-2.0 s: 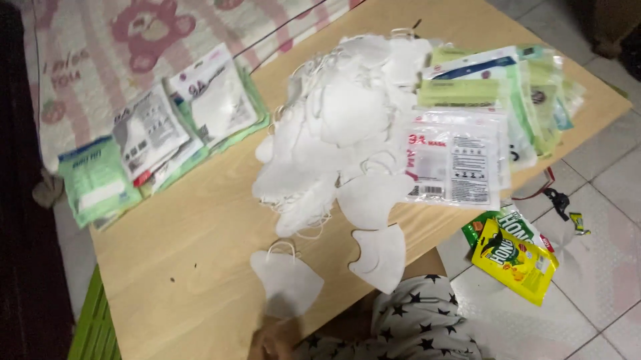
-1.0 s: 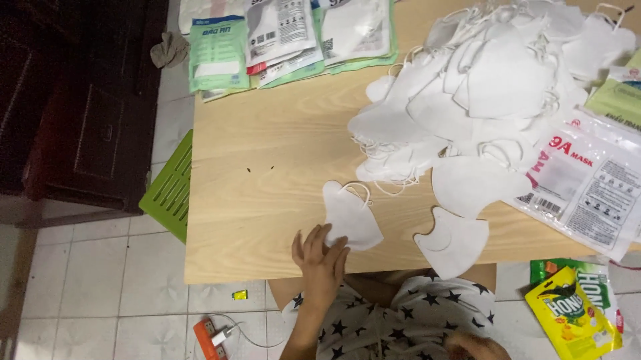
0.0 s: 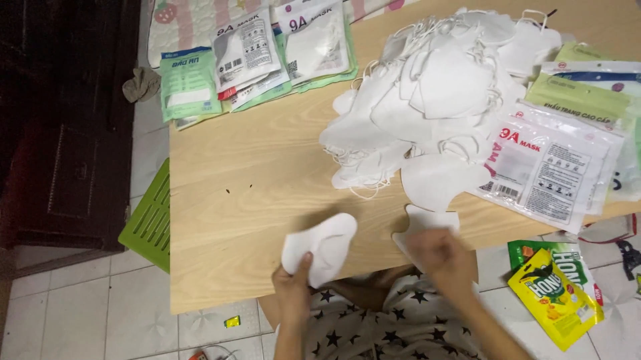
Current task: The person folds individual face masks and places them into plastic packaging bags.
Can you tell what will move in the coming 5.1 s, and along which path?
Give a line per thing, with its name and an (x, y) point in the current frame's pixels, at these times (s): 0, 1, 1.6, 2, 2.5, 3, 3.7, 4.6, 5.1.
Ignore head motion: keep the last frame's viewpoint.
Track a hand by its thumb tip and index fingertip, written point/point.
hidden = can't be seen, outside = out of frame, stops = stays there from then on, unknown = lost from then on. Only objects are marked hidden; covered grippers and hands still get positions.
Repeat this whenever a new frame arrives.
white face mask stack: (320, 247) (317, 218) (322, 225) (323, 226) (326, 223) (330, 230) (336, 216) (338, 232) (320, 220)
white face mask: (439, 181) (351, 202) hidden hidden hidden hidden hidden hidden hidden
left hand: (306, 258)/(308, 255) (303, 219)/(311, 210) (307, 227)/(312, 217) (308, 226)/(313, 224) (305, 225)/(314, 229) (315, 234)/(321, 235) (271, 216)/(300, 202) (313, 235)/(319, 228) (301, 224)/(302, 218)
right hand: (416, 252)/(417, 246) (363, 194)/(365, 185) (322, 216)/(328, 207) (322, 219)/(328, 210) (340, 208)/(338, 203) (333, 233)/(337, 225) (360, 214)/(356, 214) (353, 224)/(351, 218) unknown

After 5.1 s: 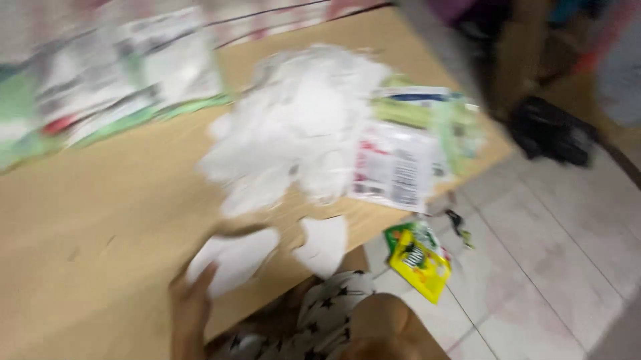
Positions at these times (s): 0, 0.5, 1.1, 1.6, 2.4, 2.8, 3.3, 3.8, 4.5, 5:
white face mask stack: (232, 259) (234, 263) (238, 269) (235, 273) (234, 270) (234, 271) (239, 270) (230, 266) (219, 287) (241, 266)
white face mask: (234, 168) (234, 168) (234, 170) (231, 174) (285, 169) (289, 188) (251, 260) hidden hidden hidden
left hand: (211, 269)/(211, 262) (211, 271)/(214, 266) (216, 280)/(218, 279) (214, 281)/(216, 284) (213, 280)/(217, 279) (213, 281)/(217, 278) (202, 280)/(213, 278) (215, 283)/(212, 271) (217, 282)/(214, 270) (225, 280)/(229, 283)

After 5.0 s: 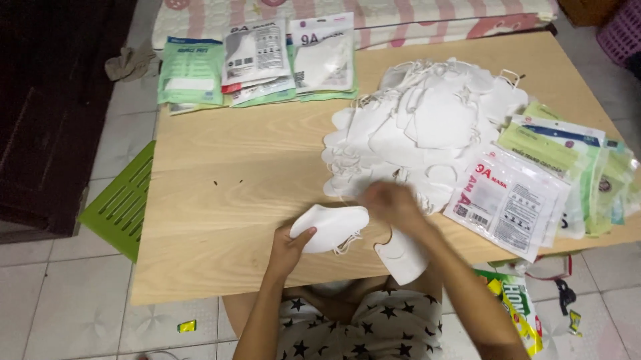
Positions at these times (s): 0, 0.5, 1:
white face mask stack: (329, 226) (325, 228) (311, 209)
white face mask: (443, 118) (442, 100) (319, 232)
right hand: (366, 200)/(368, 197) (430, 122)/(435, 114) (341, 234)/(350, 233)

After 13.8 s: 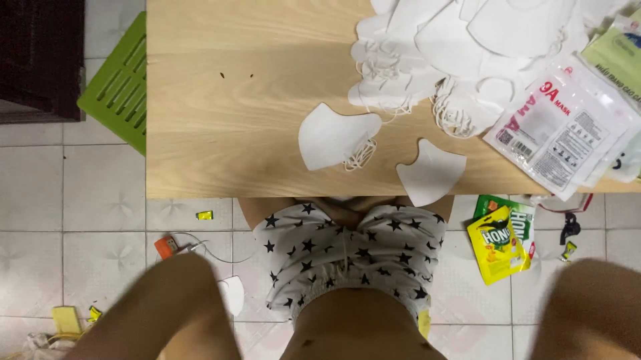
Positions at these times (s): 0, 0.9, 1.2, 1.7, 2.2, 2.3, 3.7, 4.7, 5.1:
white face mask stack: (335, 137) (348, 83) (347, 86) (347, 89) (347, 90) (346, 90) (348, 102) (296, 51) (300, 53)
white face mask: (519, 22) (519, 22) (519, 22) (519, 22) (519, 22) (519, 22) (519, 22) (564, 28) (548, 96)
right hand: (495, 151)/(493, 122) (365, 84)/(355, 72) (360, 79)/(354, 70) (366, 78)/(357, 72) (366, 79)/(358, 72) (365, 78)/(358, 71) (363, 92)/(363, 81) (598, 26)/(625, 11) (564, 115)/(609, 108)

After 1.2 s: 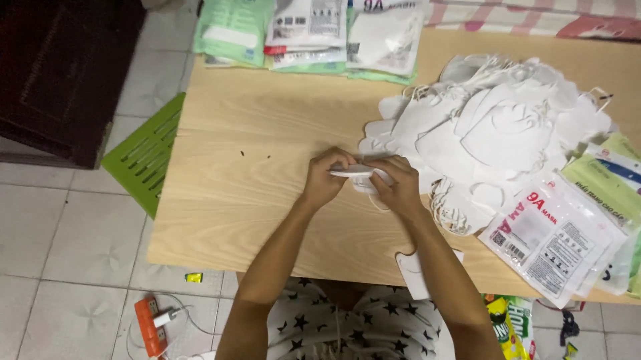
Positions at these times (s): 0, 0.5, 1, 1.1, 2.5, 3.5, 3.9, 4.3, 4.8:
white face mask stack: (358, 175) (358, 180) (357, 180) (357, 180) (358, 190) (315, 138) (318, 139) (319, 138) (341, 150)
white face mask: (506, 127) (506, 127) (506, 127) (506, 127) (506, 127) (550, 152) (540, 204) (488, 219) (484, 224)
left hand: (353, 169)/(347, 170) (354, 174)/(352, 177) (354, 175)/(351, 178) (355, 175)/(351, 178) (351, 187)/(350, 187) (307, 139)/(306, 138) (309, 140)/(309, 137) (312, 140)/(312, 139) (332, 151)/(331, 150)
right hand: (370, 171)/(365, 164) (376, 173)/(368, 167) (375, 174)/(370, 167) (375, 173)/(369, 167) (372, 183)/(373, 175) (579, 160)/(600, 152) (556, 226)/(596, 227) (478, 245)/(498, 245) (393, 195)/(391, 181)

